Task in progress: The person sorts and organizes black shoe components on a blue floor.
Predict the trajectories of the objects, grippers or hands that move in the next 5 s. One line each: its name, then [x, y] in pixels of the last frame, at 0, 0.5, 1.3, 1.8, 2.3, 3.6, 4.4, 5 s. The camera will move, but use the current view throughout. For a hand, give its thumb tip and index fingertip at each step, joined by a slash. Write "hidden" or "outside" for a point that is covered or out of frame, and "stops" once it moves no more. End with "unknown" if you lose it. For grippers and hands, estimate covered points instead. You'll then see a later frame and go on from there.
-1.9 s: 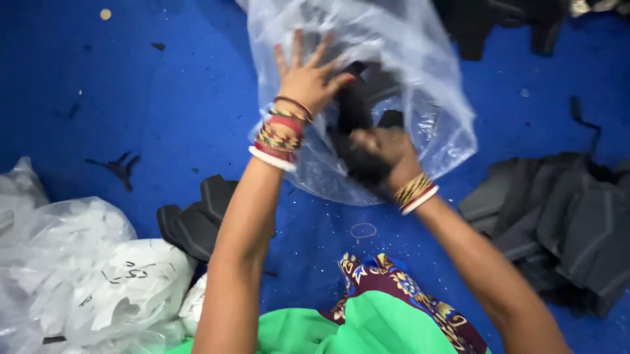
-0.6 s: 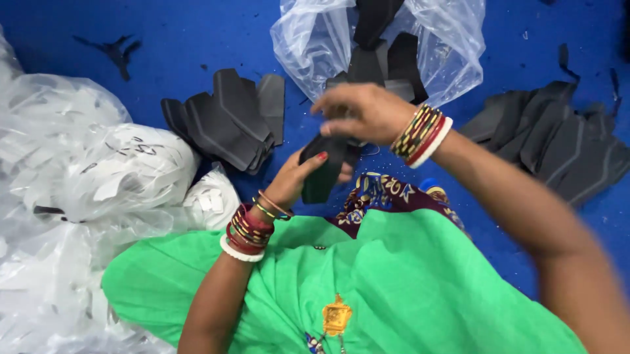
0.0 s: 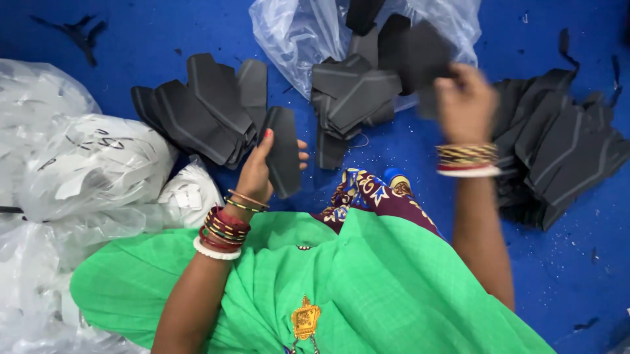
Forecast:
stack of black shoe pieces: [282, 152] [279, 149] [290, 168] [278, 152] [288, 154] [272, 135] [292, 196] [276, 160]
dark grey shoe piece: [425, 61] [537, 110] stops
left hand: [269, 131]/[299, 141] [253, 125]/[297, 132] [259, 127]/[305, 130] [256, 125]/[299, 145] [265, 129]/[308, 140] [246, 121]/[282, 123] [306, 181]/[315, 199] [263, 135]/[298, 135]
right hand: [444, 83]/[452, 70] [379, 91]/[402, 70] [306, 124]/[302, 116] [416, 91]/[421, 84] [329, 113]/[333, 96] [282, 162]/[300, 130] [295, 151]/[291, 165] [361, 112]/[377, 86]

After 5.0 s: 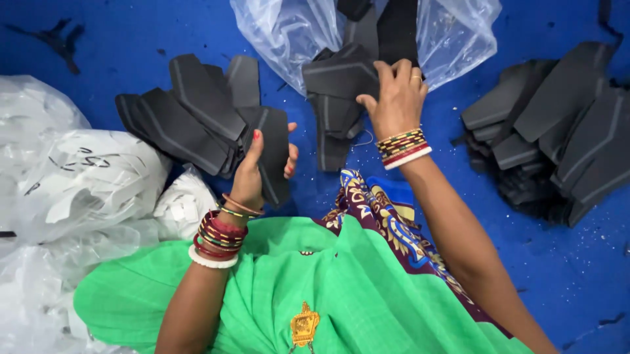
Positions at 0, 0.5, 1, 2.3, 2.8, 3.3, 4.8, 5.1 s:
stack of black shoe pieces: [271, 155] [287, 167] [274, 152] [279, 157] [266, 145] [270, 150] [276, 154] [256, 144]
left hand: [254, 131]/[292, 126] [252, 132]/[302, 131] [270, 137]/[296, 123] [262, 142]/[301, 135] [274, 142]/[287, 123] [279, 154]/[294, 127] [288, 167]/[290, 148] [265, 142]/[279, 118]
right hand: [359, 96]/[375, 67] [312, 161]/[302, 139] [356, 61]/[359, 48] [311, 119]/[313, 96] [376, 100]/[385, 90] [327, 111]/[332, 78] [270, 157]/[269, 119] [339, 118]/[353, 82]

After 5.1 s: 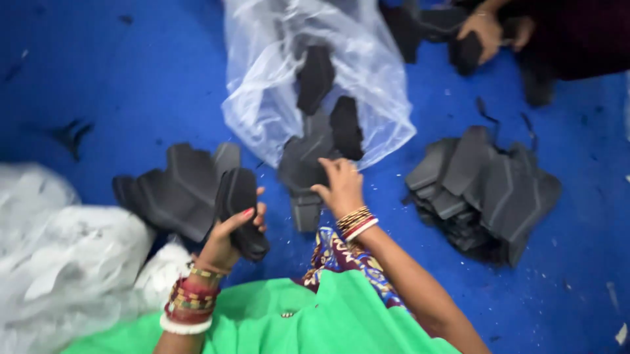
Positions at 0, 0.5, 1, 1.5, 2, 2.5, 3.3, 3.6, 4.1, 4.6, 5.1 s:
stack of black shoe pieces: [241, 211] [241, 201] [240, 192] [239, 197] [248, 203] [267, 204] [252, 216] [248, 206] [244, 199] stops
left hand: [249, 209]/[261, 188] [250, 197]/[261, 182] [231, 187]/[255, 174] [235, 193]/[252, 173] [260, 201]/[262, 179] [252, 201]/[282, 190] [233, 206]/[271, 189] [255, 203]/[265, 183] [241, 194]/[258, 178] [239, 194]/[264, 182] [248, 194]/[265, 184]
right hand: [314, 187]/[323, 157] [349, 149]/[351, 138] [305, 176]/[309, 168] [281, 193]/[288, 182] [310, 158]/[326, 125] [285, 180]/[285, 169] [264, 188]/[259, 174] [313, 161]/[320, 134] [300, 182]/[301, 172] [307, 166]/[320, 143] [282, 189]/[283, 171]

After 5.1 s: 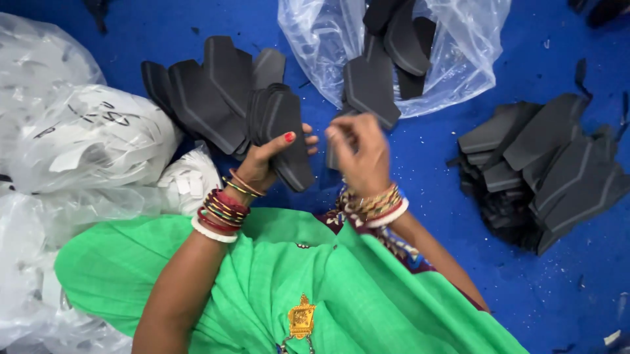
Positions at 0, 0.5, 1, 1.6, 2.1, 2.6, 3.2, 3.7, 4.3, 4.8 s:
stack of black shoe pieces: [281, 135] [279, 134] [283, 136] [297, 144] [282, 137] [283, 149] [286, 141] [289, 139] [289, 142] [288, 137]
dark grey striped shoe piece: hidden hidden hidden [336, 152] [336, 152] [329, 144] [453, 139] [512, 138] stops
curved dark grey shoe piece: [405, 41] [405, 41] [405, 41] [405, 41] [405, 41] [405, 41] [405, 41] [405, 41] [392, 51] [301, 140]
left hand: [290, 134]/[308, 127] [292, 133]/[306, 127] [289, 133]/[311, 126] [279, 136]/[321, 142] [295, 144]/[309, 135] [288, 148]/[315, 143] [282, 134]/[314, 139] [290, 131]/[316, 136] [293, 135]/[316, 137] [284, 134]/[306, 130]
right hand: [328, 137]/[334, 118] [401, 99]/[403, 92] [345, 131]/[356, 117] [335, 139]/[340, 121] [388, 117]/[395, 108] [341, 121]/[338, 105] [462, 148]/[471, 139] [422, 81]/[433, 72] [392, 67]/[414, 51] [317, 142]/[327, 127]

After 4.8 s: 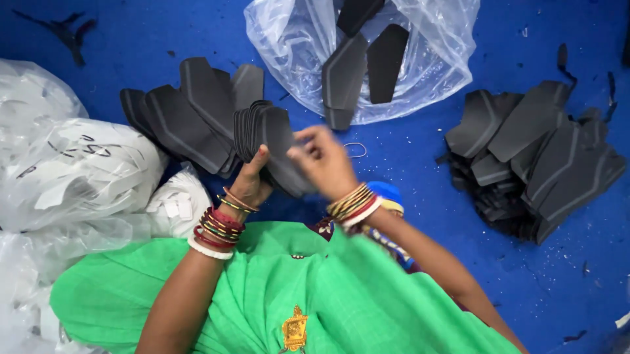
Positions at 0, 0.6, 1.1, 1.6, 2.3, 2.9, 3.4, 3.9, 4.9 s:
clear plastic bag: [362, 54] [362, 54] [362, 54] [362, 54] [362, 54] [362, 54] [362, 54] [362, 54] outside
stack of black shoe pieces: [270, 148] [263, 160] [268, 155] [274, 149] [265, 149] [272, 145] [271, 156] [268, 136] hidden
black tapered shoe piece: [386, 62] [386, 62] [386, 62] [386, 62] [390, 65] [486, 83] [512, 146] stops
dark grey striped shoe piece: [341, 88] [341, 88] [344, 122] [484, 132] [473, 137] stops
left hand: [265, 146]/[288, 139] [251, 158]/[288, 152] [265, 146]/[294, 152] [268, 140]/[296, 142] [263, 139]/[290, 144] [264, 135]/[290, 138] [271, 150]/[294, 152] [276, 146]/[288, 136] unknown
right hand: [298, 150]/[307, 135] [367, 74]/[356, 71] [345, 107]/[338, 99] [479, 142]/[504, 122] [375, 83]/[406, 69] [488, 114]/[499, 104] [374, 22]/[407, 17] [284, 177]/[289, 146] outside

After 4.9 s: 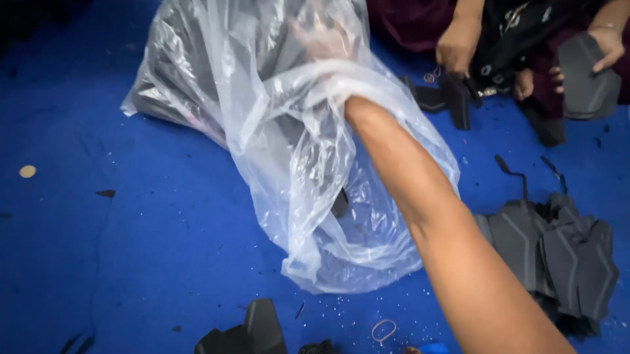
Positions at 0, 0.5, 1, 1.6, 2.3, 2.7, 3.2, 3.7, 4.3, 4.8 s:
clear plastic bag: [300, 128] [356, 163] [404, 264] stops
right hand: [302, 45]/[301, 10] [358, 161]/[345, 136] [425, 298]/[400, 282] [380, 286]/[365, 258] outside/[392, 339] [381, 240]/[364, 221] [374, 234]/[357, 216] [380, 213]/[371, 210] outside/[377, 349] outside

